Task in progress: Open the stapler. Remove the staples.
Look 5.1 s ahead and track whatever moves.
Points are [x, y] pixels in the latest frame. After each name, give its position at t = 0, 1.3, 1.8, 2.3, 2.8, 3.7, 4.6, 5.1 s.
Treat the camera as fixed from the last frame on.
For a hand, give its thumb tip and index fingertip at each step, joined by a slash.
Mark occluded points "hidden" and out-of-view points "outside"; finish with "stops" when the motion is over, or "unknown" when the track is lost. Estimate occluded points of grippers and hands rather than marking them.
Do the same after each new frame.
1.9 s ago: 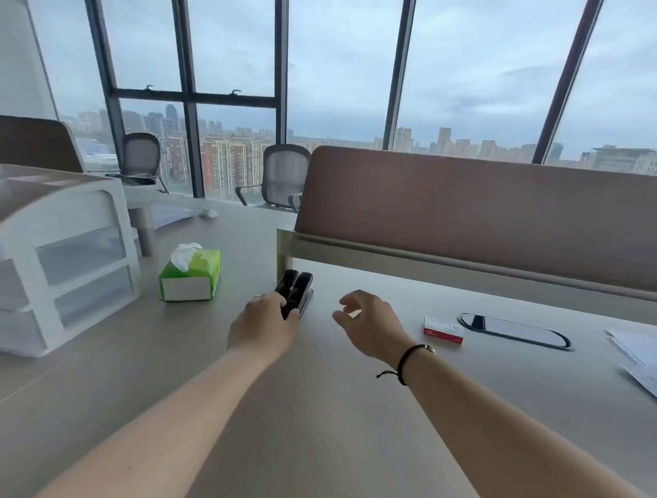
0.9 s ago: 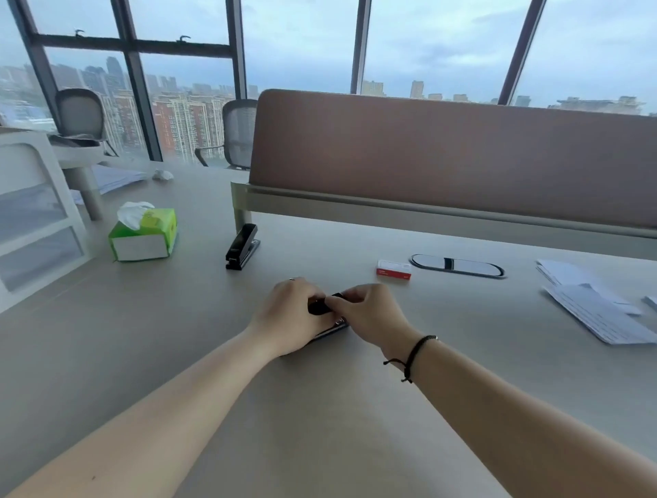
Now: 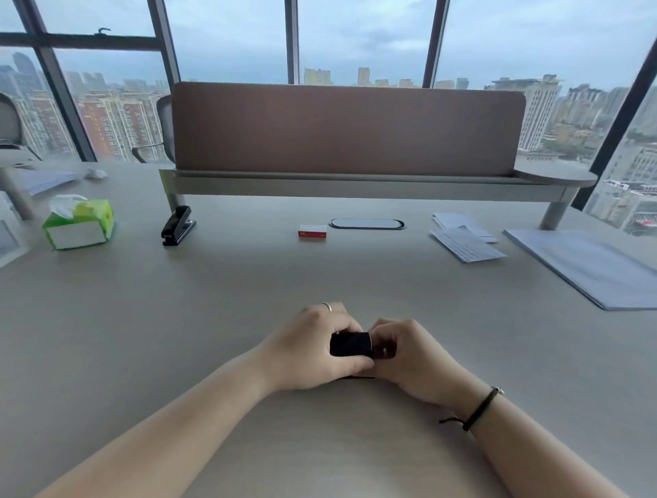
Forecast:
black stapler: [347, 350] [294, 356] [291, 364] stops
red and white staple box: [312, 231] [312, 231] [312, 231] [312, 231] [318, 271] [321, 309] [325, 305] [325, 304]
left hand: [370, 362]/[364, 343] [223, 367]/[226, 350] [252, 279]/[257, 278] [308, 233]/[305, 216] [312, 279]/[316, 254] [313, 323]/[319, 296] [299, 306]/[301, 304] [298, 303]/[299, 305]
right hand: [349, 371]/[361, 365] [355, 370]/[365, 363] [360, 335]/[357, 312] [312, 235]/[322, 216] [322, 281]/[320, 243] [331, 322]/[323, 288] [344, 320]/[335, 290] [343, 320]/[334, 291]

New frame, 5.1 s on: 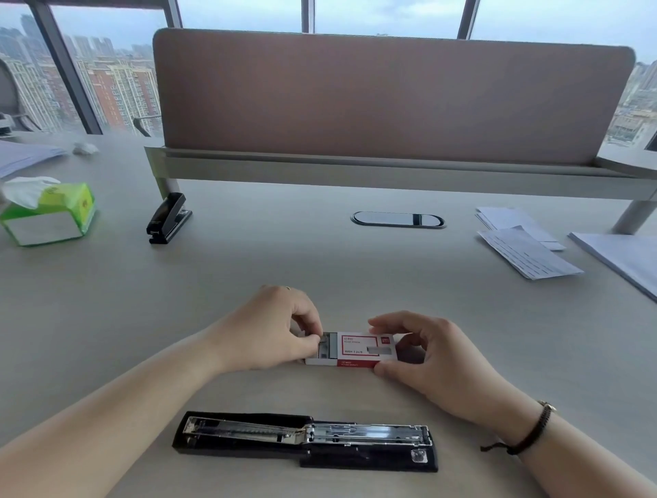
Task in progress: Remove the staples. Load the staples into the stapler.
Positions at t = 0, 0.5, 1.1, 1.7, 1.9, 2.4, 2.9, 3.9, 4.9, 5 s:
black stapler: [307, 442] [307, 442] [307, 442] [307, 442] [307, 442] [307, 442] [307, 442] [373, 441] stops
small strip of staples: [321, 338] [313, 313] [323, 322] [330, 324] [332, 317] [353, 326] [357, 322] [424, 435] [422, 444] [422, 444]
left hand: [316, 340]/[319, 343] [303, 318]/[308, 319] [317, 327]/[320, 326] [323, 329]/[329, 327] [319, 320]/[327, 322] [346, 329]/[351, 327] [353, 322]/[353, 323] [396, 455]/[380, 420] stops
right hand: [379, 368]/[367, 327] [378, 369]/[368, 326] [376, 367]/[366, 325] [361, 366]/[354, 327] [357, 354]/[358, 321] [355, 337]/[358, 335] [354, 334]/[363, 325] [425, 449]/[431, 427] [428, 462]/[417, 446] [425, 461]/[416, 446]

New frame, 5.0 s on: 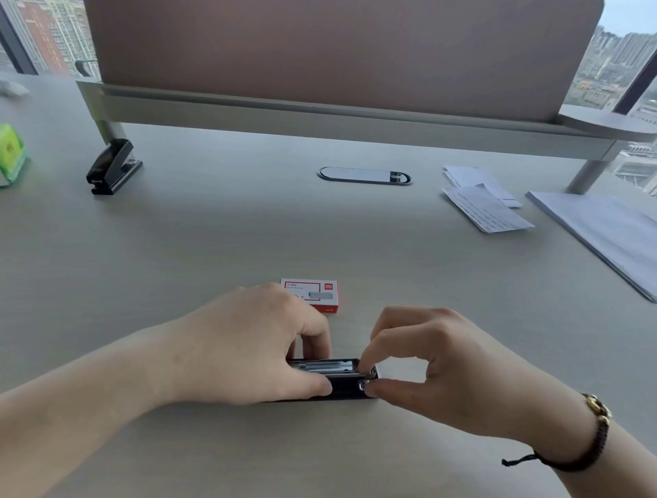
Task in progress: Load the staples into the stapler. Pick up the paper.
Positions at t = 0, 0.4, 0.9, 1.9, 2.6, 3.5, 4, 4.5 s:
black stapler: [326, 377] [276, 378] [272, 374] [321, 368] [311, 376] stops
small white paper with rows of staples: [487, 208] [487, 208] [487, 208] [487, 208] [487, 208] [489, 200] [490, 198] [501, 199]
left hand: [337, 386]/[329, 356] [248, 413]/[264, 352] [221, 406]/[229, 369] [330, 387]/[337, 354] [349, 324]/[351, 303] [464, 196]/[461, 197] [469, 189]/[466, 192] [475, 183]/[470, 183]
right hand: [368, 388]/[361, 376] [367, 399]/[366, 361] [349, 407]/[348, 385] [361, 362]/[359, 342] [384, 324]/[382, 312] [499, 217]/[492, 210] [497, 217]/[490, 209] [510, 209]/[528, 193]

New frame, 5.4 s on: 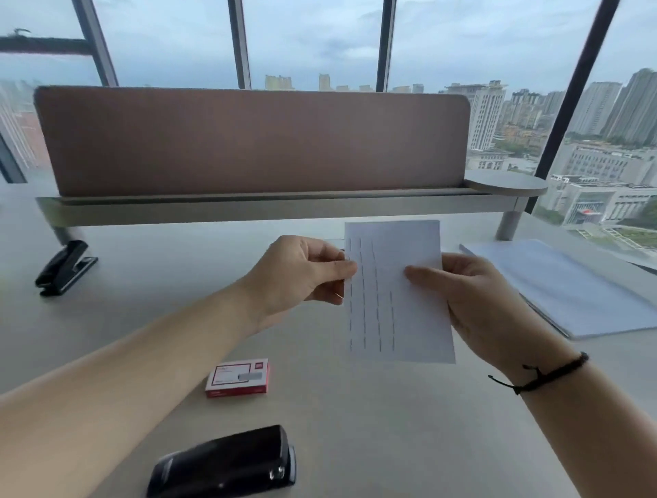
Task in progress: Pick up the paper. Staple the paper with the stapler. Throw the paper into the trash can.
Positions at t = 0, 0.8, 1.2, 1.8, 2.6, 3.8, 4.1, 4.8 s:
black stapler: [222, 466] [222, 466] [224, 477] [233, 475] [240, 479] [254, 481] outside outside
small white paper with rows of staples: [397, 291] outside [293, 492] outside outside [361, 479] [374, 464] [314, 447]
left hand: [351, 269]/[349, 275] [309, 385]/[287, 409] [308, 382]/[285, 409] [296, 383]/[292, 399] [276, 395]/[297, 390] [284, 470]/[306, 432] [308, 446]/[314, 447] [285, 408]/[285, 431]
right hand: [410, 274]/[396, 276] [327, 454]/[321, 458] [309, 447]/[305, 443] [297, 455]/[299, 447] [298, 456]/[299, 449] [372, 438]/[368, 355] [380, 406]/[369, 414] [357, 422]/[382, 471]

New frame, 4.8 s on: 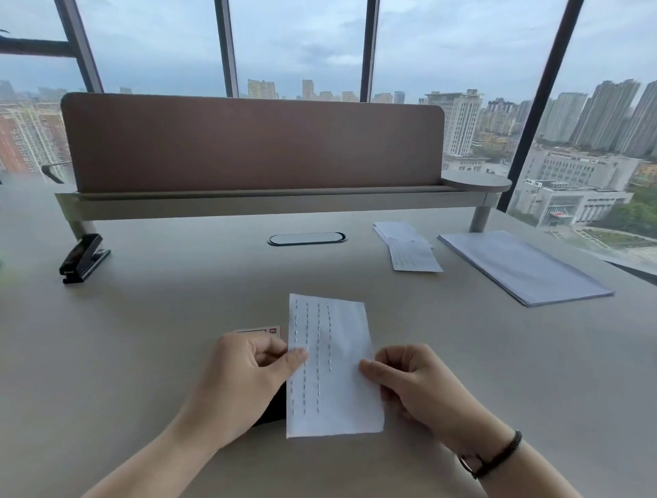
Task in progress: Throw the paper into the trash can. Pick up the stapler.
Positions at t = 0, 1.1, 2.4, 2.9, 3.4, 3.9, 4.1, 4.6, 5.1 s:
black stapler: [273, 409] [273, 409] [273, 409] [273, 409] [273, 409] [254, 409] [241, 418] [173, 391] [193, 274]
small white paper with rows of staples: [332, 366] outside outside outside hidden hidden hidden hidden hidden
left hand: [305, 347]/[306, 363] outside outside outside [597, 456]/[587, 464] [220, 395]/[225, 398] [227, 404]/[221, 404] [164, 376]/[158, 382] [185, 261]/[186, 269]
right hand: [359, 361]/[380, 391] outside outside outside [628, 487]/[621, 472] [288, 403]/[299, 388] [265, 394]/[271, 373] [177, 386]/[192, 349] [190, 270]/[205, 256]

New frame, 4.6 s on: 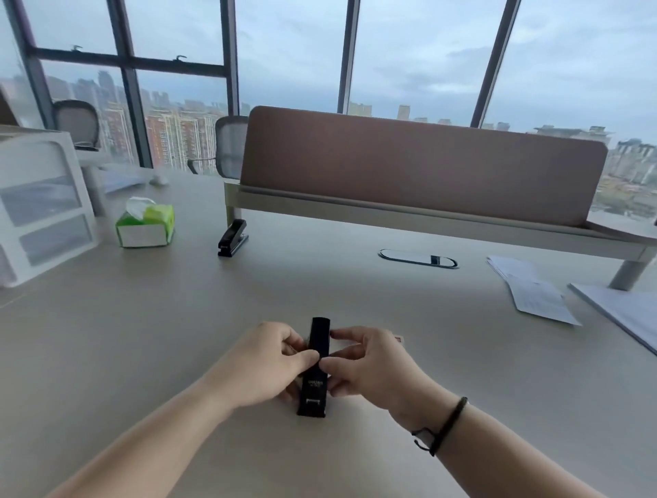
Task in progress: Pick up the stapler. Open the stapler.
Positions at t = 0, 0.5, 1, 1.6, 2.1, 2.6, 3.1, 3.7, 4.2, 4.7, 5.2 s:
black stapler: [315, 368] [317, 267] [328, 248] [329, 242] stops
black stapler: [232, 238] [232, 238] [232, 238] [235, 227] [235, 236] [302, 261] [409, 401] [428, 432] [422, 419] [368, 427] [363, 429]
left hand: [314, 352]/[308, 356] [317, 256]/[315, 263] [325, 237]/[324, 249] [241, 229]/[231, 222] [222, 238]/[227, 238] [289, 256]/[294, 252] [402, 406]/[412, 390] [451, 445]/[448, 421] [471, 411]/[463, 397] [295, 413]/[295, 382] [279, 430]/[282, 412]
right hand: [323, 365]/[330, 335] [320, 265]/[330, 255] [331, 244]/[331, 244] [266, 228]/[256, 221] [246, 233]/[239, 231] [310, 262]/[313, 253] [437, 418]/[437, 393] [439, 464]/[445, 420] [441, 466]/[453, 429] [440, 463]/[443, 437] [442, 465]/[445, 440]

